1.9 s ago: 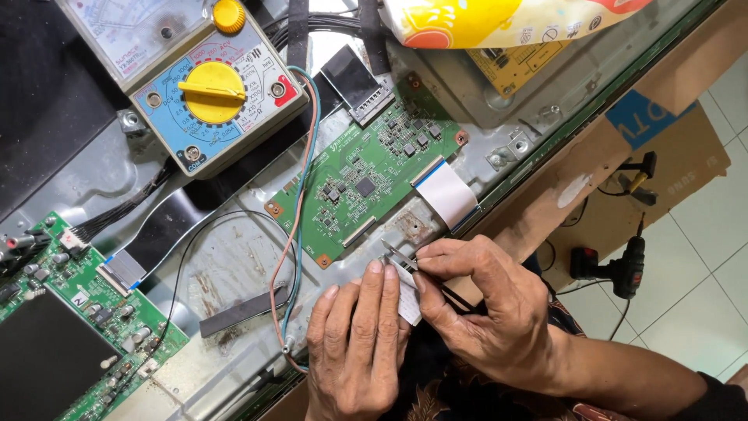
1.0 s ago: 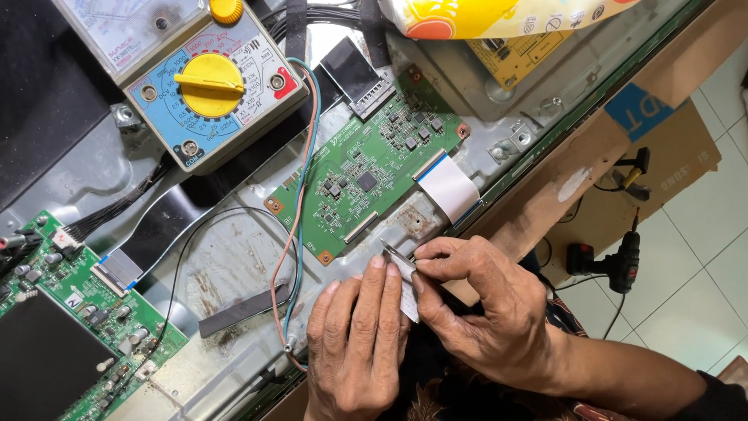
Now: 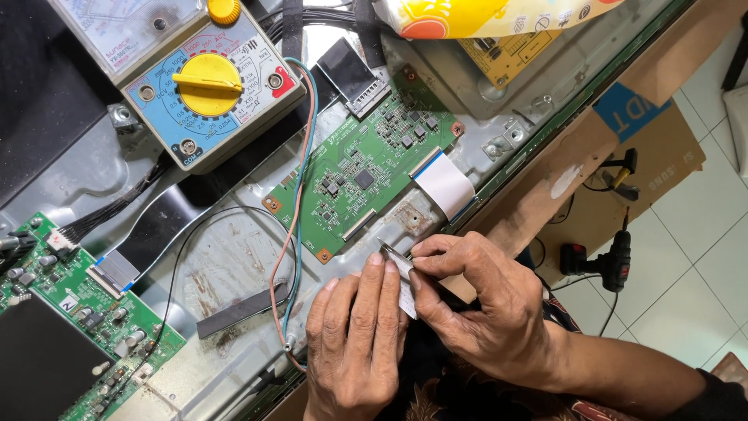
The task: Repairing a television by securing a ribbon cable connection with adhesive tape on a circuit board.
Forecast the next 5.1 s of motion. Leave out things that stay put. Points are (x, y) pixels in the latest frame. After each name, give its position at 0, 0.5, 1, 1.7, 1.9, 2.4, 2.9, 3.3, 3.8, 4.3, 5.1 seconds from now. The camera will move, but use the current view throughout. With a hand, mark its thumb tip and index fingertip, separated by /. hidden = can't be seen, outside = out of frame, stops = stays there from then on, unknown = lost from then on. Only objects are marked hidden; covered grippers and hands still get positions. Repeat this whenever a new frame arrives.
white flat ribbon cable: (406, 290) (407, 290) (407, 290) (402, 285) (402, 286) (402, 285) (397, 286) (396, 283) (399, 282) (403, 283) (415, 272)
metal cutter blade: (416, 269) (411, 269) (405, 265) (405, 259) (404, 258) (406, 252) (408, 241) (403, 240) (411, 241) (417, 239) (422, 238)
left hand: (399, 301)/(392, 267) (394, 296)/(391, 266) (394, 295)/(388, 265) (402, 294)/(379, 257) (398, 292)/(381, 256) (400, 295)/(380, 258) (389, 306)/(377, 268) (390, 308)/(377, 269) (394, 310)/(377, 270) (392, 310)/(372, 270) (391, 281)/(387, 255)
right hand: (414, 271)/(426, 265) (418, 287)/(422, 268) (415, 268)/(418, 260) (416, 273)/(414, 263) (416, 270)/(418, 260) (422, 273)/(417, 259) (418, 248)/(421, 255) (418, 249)/(413, 251) (428, 256)/(422, 252) (435, 250)/(428, 243) (432, 252)/(435, 232)

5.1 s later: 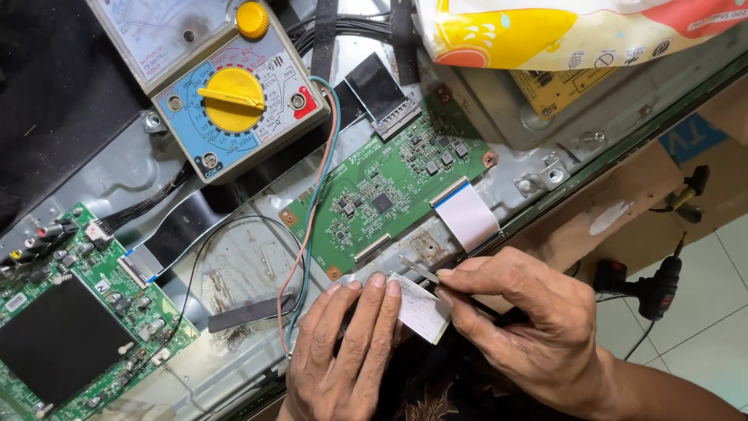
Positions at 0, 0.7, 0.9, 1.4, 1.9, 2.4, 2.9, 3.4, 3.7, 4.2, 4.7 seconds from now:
white flat ribbon cable: (421, 310) (421, 348) (410, 324) (402, 324) (401, 325) (402, 325) (403, 325) (403, 328) (406, 332) (452, 402) (451, 407)
metal cutter blade: (432, 277) (450, 274) (436, 275) (406, 282) (404, 281) (408, 280) (408, 280) (400, 285) (464, 259) (469, 314) (479, 275)
left hand: (396, 315)/(395, 288) (390, 333)/(403, 320) (379, 321)/(387, 298) (369, 338)/(381, 294) (369, 339)/(381, 294) (373, 337)/(383, 295) (371, 340)/(384, 294) (367, 345)/(384, 299) (369, 337)/(386, 301) (426, 385)/(439, 370) (421, 390)/(435, 380)
right hand: (441, 293)/(447, 274) (458, 298)/(428, 289) (442, 287)/(422, 256) (427, 282)/(403, 266) (427, 276)/(403, 265) (432, 277)/(405, 266) (431, 278)/(406, 265) (431, 290)/(405, 274) (464, 272)/(452, 247) (442, 347)/(463, 357) (470, 302)/(481, 324)

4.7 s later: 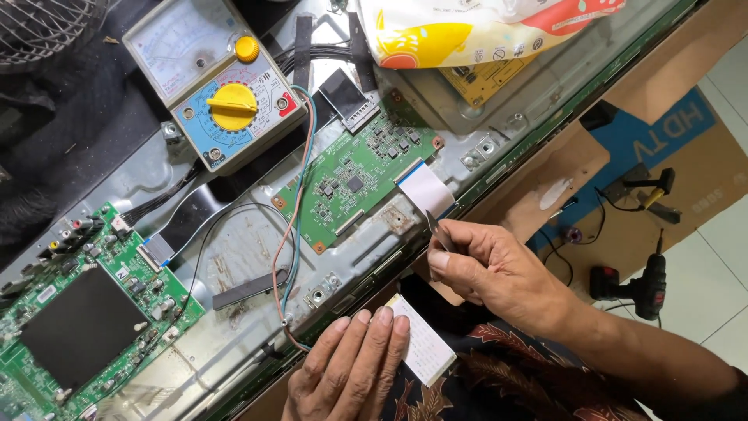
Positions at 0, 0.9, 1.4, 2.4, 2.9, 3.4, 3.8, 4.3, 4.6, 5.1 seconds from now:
white flat ribbon cable: (422, 343) (405, 328) (450, 338) (454, 354) (452, 357) stops
metal cutter blade: (437, 234) (440, 281) (454, 283) (433, 304) (433, 303) (432, 303) stops
left hand: (396, 333)/(406, 321) (388, 325)/(354, 293) (429, 316)/(421, 303) (435, 324)/(414, 306) (433, 322)/(415, 305) (433, 320)/(414, 306) (435, 324)/(415, 308) stops
right hand: (431, 256)/(444, 276) (411, 314)/(415, 305) (456, 306)/(424, 282) (446, 305)/(429, 294) (446, 303)/(430, 293) (443, 302)/(427, 294) (444, 306)/(427, 296) (442, 306)/(426, 300) stops

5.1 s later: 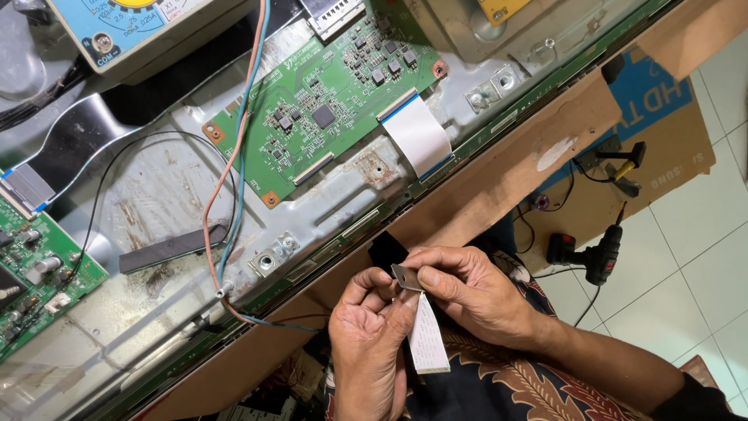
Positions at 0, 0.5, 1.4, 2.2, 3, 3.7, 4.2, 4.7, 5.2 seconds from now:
white flat ribbon cable: (425, 334) (425, 335) (426, 334) (420, 323) (408, 318) (410, 324) stops
metal cutter blade: (409, 278) (409, 280) (411, 280) (432, 267) (402, 255) (398, 258) (393, 262) stops
left hand: (415, 297)/(388, 278) (415, 297)/(389, 283) (415, 297)/(390, 281) (398, 298)/(373, 284) (397, 286)/(368, 264) (400, 282)/(372, 268) (398, 284)/(371, 276) stops
right hand: (422, 275)/(400, 271) (422, 275)/(400, 276) (424, 274)/(402, 275) (417, 296)/(416, 263) (419, 257)/(404, 246) (409, 258)/(403, 256) stops

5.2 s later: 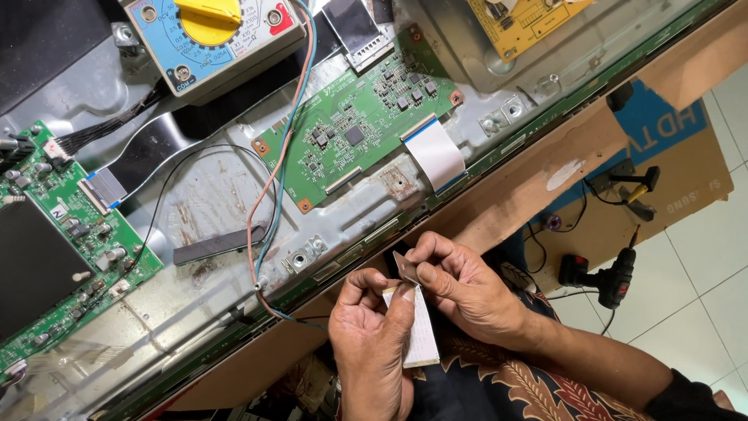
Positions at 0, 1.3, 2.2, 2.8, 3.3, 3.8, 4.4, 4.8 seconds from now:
white flat ribbon cable: (420, 329) (418, 318) (404, 276) (388, 267) (391, 242) stops
metal cutter blade: (408, 270) (419, 261) (438, 229) (446, 209) (419, 219) (409, 217) (399, 217) (397, 218)
left hand: (411, 288)/(385, 283) (406, 288)/(380, 285) (401, 259)/(377, 248) (368, 238)/(349, 235) (353, 211)/(359, 212) (353, 203)/(352, 201) stops
right hand: (420, 268)/(416, 266) (438, 270)/(426, 260) (417, 249)/(423, 241) (456, 225)/(430, 211) (421, 224)/(415, 204) (413, 225)/(408, 208) (411, 223)/(404, 210) (408, 225)/(402, 211)

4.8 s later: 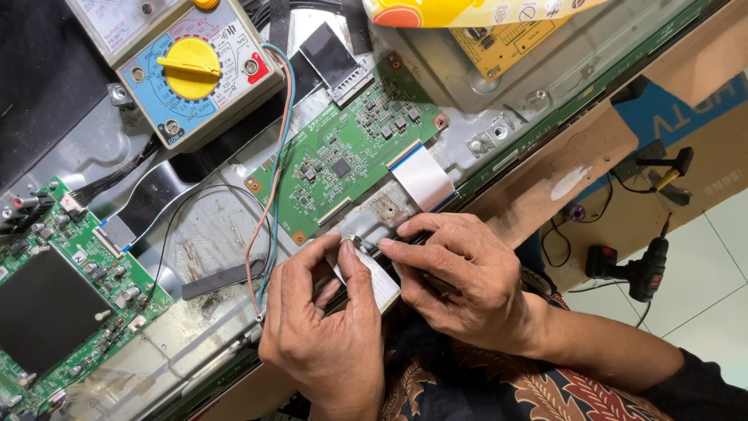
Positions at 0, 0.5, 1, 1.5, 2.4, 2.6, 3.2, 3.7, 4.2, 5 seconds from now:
white flat ribbon cable: (375, 278) (364, 283) (369, 285) (373, 285) (398, 332) (394, 335) (383, 317) (383, 330) (379, 328) (379, 315)
metal cutter blade: (383, 251) (369, 250) (366, 255) (381, 248) (430, 234) (456, 212) (451, 217) (432, 236) (439, 252) (460, 262)
left hand: (337, 240)/(333, 240) (346, 245)/(315, 239) (343, 250)/(313, 242) (344, 248)/(311, 244) (393, 314)/(315, 276) (387, 313)/(302, 276) (378, 308)/(346, 277) (394, 317)/(353, 269) (391, 321)/(346, 266) (405, 304)/(404, 297)
right hand: (396, 256)/(387, 245) (392, 263)/(372, 248) (387, 273)/(374, 253) (404, 267)/(390, 241) (398, 281)/(396, 250) (418, 249)/(421, 235) (413, 256)/(411, 236) (411, 270)/(393, 257) (415, 313)/(406, 279) (431, 291)/(419, 278)

